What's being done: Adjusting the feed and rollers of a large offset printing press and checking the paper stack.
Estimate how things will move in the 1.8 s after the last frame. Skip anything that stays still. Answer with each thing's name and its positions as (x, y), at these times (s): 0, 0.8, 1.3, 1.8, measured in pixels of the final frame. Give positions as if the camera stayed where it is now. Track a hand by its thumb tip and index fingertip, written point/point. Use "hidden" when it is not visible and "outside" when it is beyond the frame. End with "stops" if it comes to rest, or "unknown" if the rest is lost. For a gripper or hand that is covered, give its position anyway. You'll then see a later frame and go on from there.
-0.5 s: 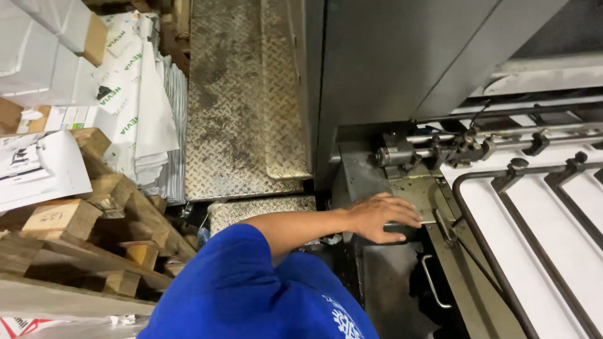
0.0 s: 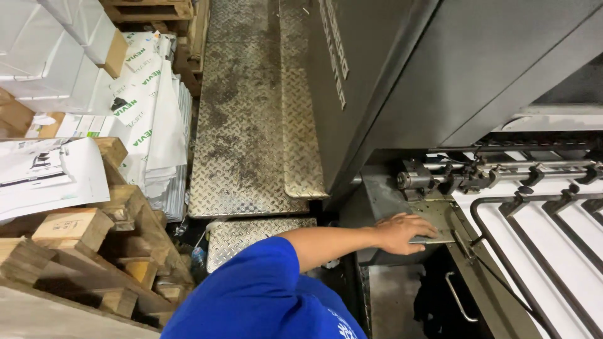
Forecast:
left hand: (422, 249)/(436, 237) (447, 201)/(459, 191) (458, 198)/(471, 188) (462, 192)/(475, 183)

